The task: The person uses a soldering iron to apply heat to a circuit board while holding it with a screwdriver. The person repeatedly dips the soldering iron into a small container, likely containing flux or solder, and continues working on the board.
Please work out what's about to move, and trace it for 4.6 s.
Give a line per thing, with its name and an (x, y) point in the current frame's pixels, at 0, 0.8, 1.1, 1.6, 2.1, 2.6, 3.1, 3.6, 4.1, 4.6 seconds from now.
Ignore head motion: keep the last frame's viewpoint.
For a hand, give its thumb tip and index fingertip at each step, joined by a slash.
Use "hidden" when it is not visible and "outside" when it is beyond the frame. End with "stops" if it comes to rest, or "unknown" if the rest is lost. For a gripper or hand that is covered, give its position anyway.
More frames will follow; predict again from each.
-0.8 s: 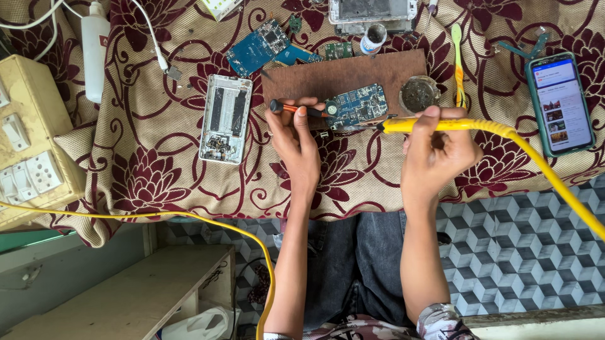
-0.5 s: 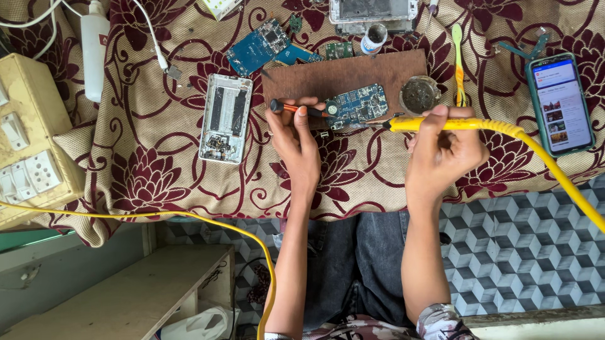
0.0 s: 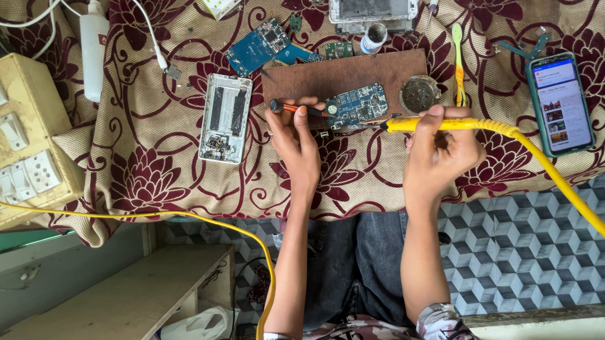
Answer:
yellow soldering iron: (440, 124) (441, 123) (441, 124) (436, 128) (437, 130) (447, 122) (462, 126) (454, 128) (430, 129) (425, 129)
right hand: (434, 108)/(425, 119) (436, 107)/(426, 118) (436, 106)/(425, 117) (427, 110)/(421, 121) (427, 113)/(421, 122) (435, 107)/(433, 117) (455, 107)/(447, 119) (448, 109)/(440, 117) (419, 112)/(415, 120) (417, 113)/(411, 121)

